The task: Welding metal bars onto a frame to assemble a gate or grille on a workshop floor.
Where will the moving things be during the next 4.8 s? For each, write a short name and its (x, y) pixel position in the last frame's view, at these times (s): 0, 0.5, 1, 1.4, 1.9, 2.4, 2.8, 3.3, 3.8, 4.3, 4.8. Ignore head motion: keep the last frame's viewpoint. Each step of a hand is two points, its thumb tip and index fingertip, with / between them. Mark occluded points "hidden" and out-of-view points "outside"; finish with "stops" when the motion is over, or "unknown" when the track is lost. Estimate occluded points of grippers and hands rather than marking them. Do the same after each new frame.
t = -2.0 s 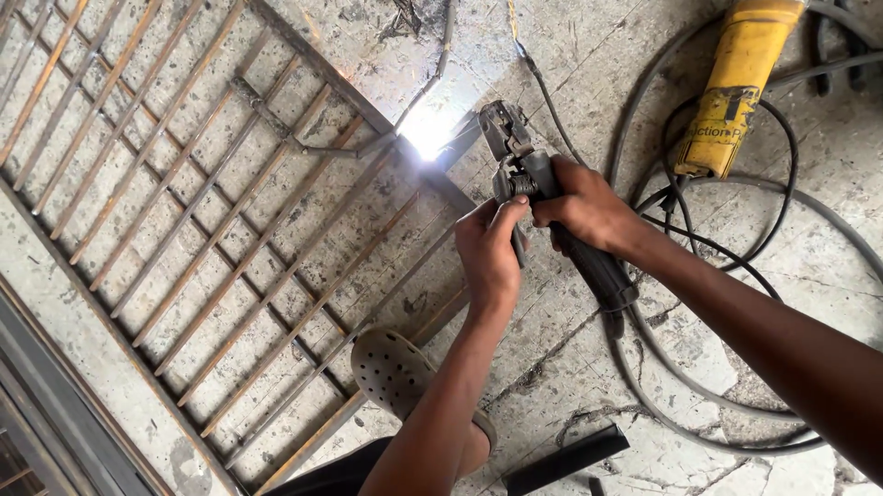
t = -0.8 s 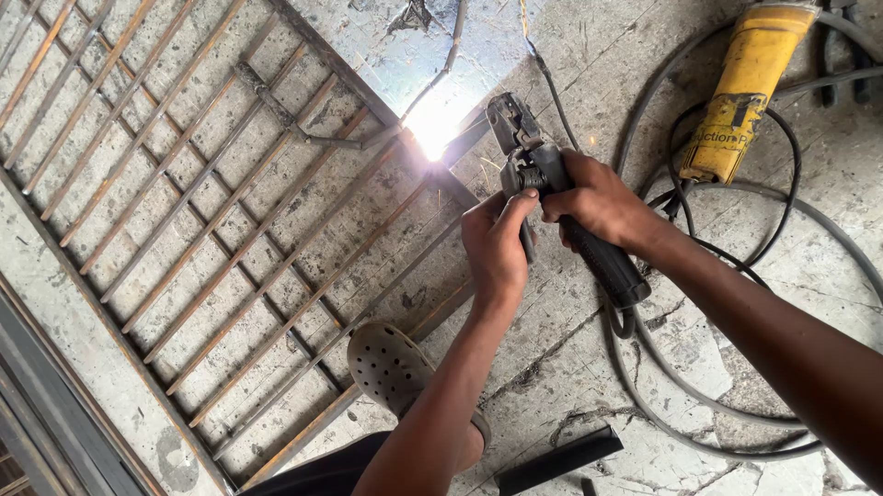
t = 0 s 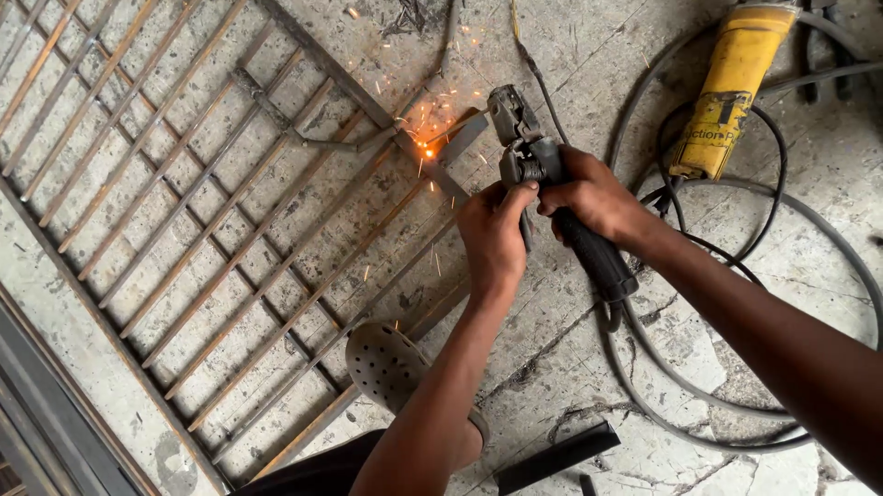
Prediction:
black welding electrode holder with rod: (555, 183) (565, 184) (565, 176) (560, 176) (562, 179) (559, 180) (554, 182) (556, 183) (554, 184) (556, 184) (557, 237)
left hand: (526, 183)/(533, 206) (530, 176)/(540, 210) (528, 169)/(545, 210) (529, 174)/(545, 203) (531, 177)/(547, 204) (527, 178)/(543, 201) (526, 181)/(540, 205) (525, 183)/(542, 206) (526, 181)/(541, 202) (527, 182)/(541, 207) (564, 230)/(538, 227)
right hand: (545, 207)/(538, 174) (555, 196)/(550, 170) (556, 187)/(549, 168) (552, 193)/(548, 168) (554, 197)/(550, 168) (548, 198)/(542, 171) (545, 193)/(545, 176) (547, 198)/(546, 176) (549, 197)/(546, 178) (549, 199)/(540, 172) (553, 250)/(549, 206)

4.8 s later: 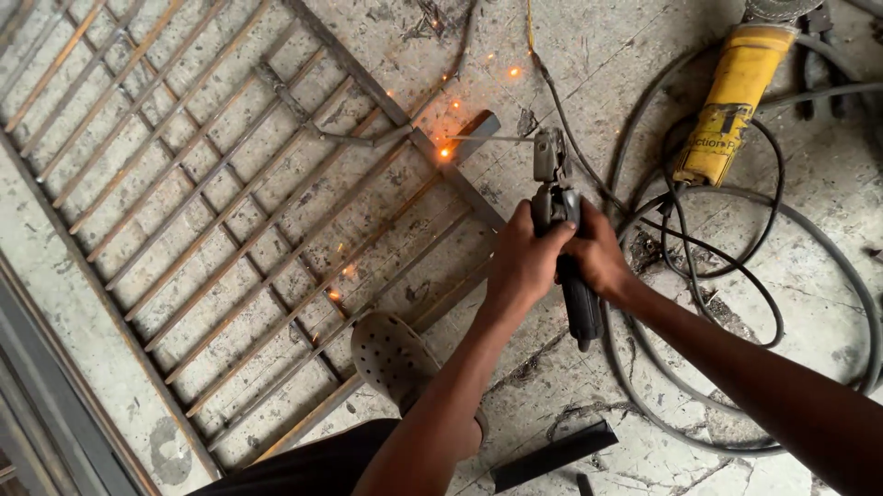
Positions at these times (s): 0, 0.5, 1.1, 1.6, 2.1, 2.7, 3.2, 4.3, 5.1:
black welding electrode holder with rod: (564, 231) (557, 247) stops
left hand: (572, 222)/(546, 220) (560, 235)/(546, 234) (562, 231)/(542, 238) (568, 237)/(546, 239) (561, 241)/(544, 245) (570, 232)/(549, 246) (571, 233)/(547, 242) (573, 242)/(565, 240) (573, 237)/(549, 247)
right hand: (560, 244)/(557, 203) (553, 256)/(550, 230) (551, 253)/(546, 230) (553, 257)/(550, 229) (554, 256)/(547, 233) stops

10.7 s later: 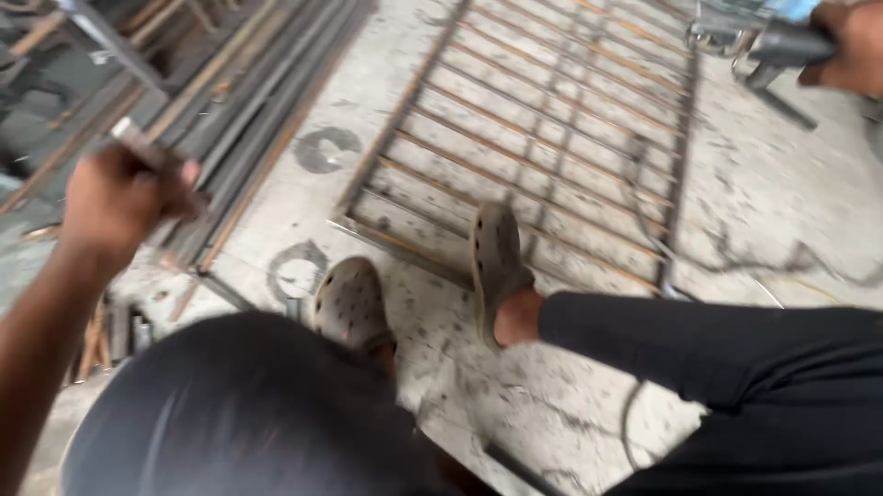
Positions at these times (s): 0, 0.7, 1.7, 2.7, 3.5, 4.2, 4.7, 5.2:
black welding electrode holder with rod: (780, 47) (535, 145) (510, 136) (507, 119) (501, 119) (500, 113) (499, 91) (496, 93)
short bent metal bracket: (155, 163) (328, 141) (338, 167) (354, 170) stops
left hand: (189, 163)/(180, 167) (318, 133)/(322, 133) (324, 160)/(330, 161) (339, 165)/(347, 161) (341, 166)/(347, 163) (343, 172)/(352, 158) (343, 168)/(349, 162) (343, 169)/(351, 155)
right hand: (774, 83)/(795, 45) (528, 163)/(530, 136) (510, 157)/(506, 139) (515, 138)/(511, 125) (510, 135)/(500, 115) (513, 130)/(501, 112) (518, 109)/(507, 98) (518, 103)/(497, 93)

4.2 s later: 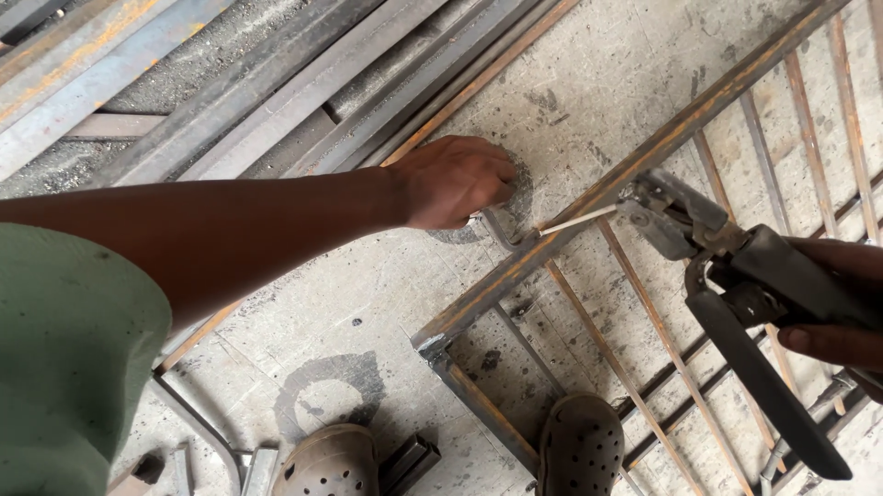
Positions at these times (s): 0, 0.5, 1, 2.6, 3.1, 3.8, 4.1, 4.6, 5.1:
black welding electrode holder with rod: (773, 273) (794, 220) (778, 202) (798, 230) (792, 238) (785, 237) (788, 235) (794, 232) (777, 237)
short bent metal bracket: (498, 226) (494, 224) (494, 224) (491, 218) (494, 216) (500, 209) stops
left hand: (476, 215)/(502, 196) (478, 206)/(491, 196) (478, 213)/(503, 191) (464, 203)/(488, 195) (472, 202)/(501, 185) (479, 186)/(505, 183) (474, 188)/(507, 181) (471, 187)/(490, 186) (482, 184)/(490, 187)
right hand: (776, 331)/(769, 261) (804, 288)/(792, 235) (803, 260)/(775, 196) (811, 299)/(798, 237) (802, 304)/(778, 227) (788, 306)/(774, 249) (797, 302)/(780, 238) (799, 296)/(780, 224) (790, 301)/(759, 220)

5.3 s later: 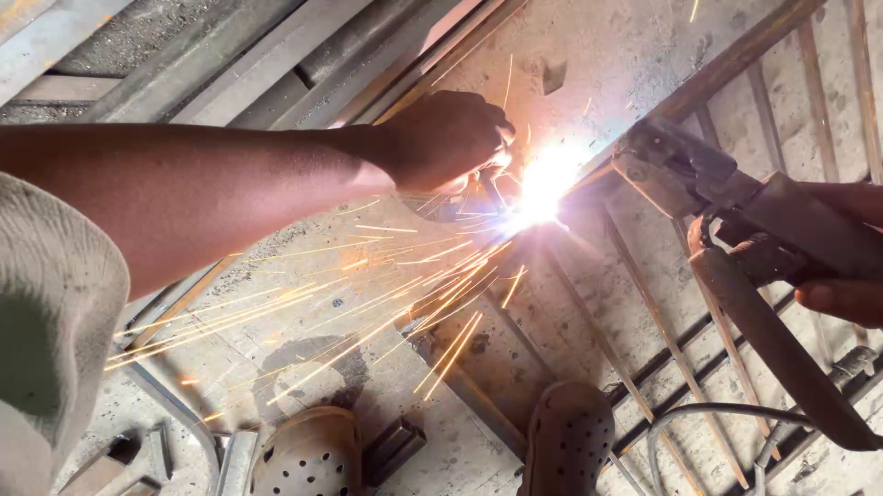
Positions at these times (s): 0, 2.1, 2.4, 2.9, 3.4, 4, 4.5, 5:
black welding electrode holder with rod: (781, 223) hidden (774, 314) (761, 314) (763, 298) (764, 305) (702, 358) (660, 394)
short bent metal bracket: (497, 190) (495, 169) (493, 170) (493, 170) (496, 165) (489, 167) stops
left hand: (473, 173)/(481, 174) (469, 152)/(472, 142) (473, 150)/(457, 141) (461, 140)/(456, 142) (460, 141)/(461, 137) (464, 136)/(464, 133) (491, 134)/(474, 116) (488, 117)/(465, 107)

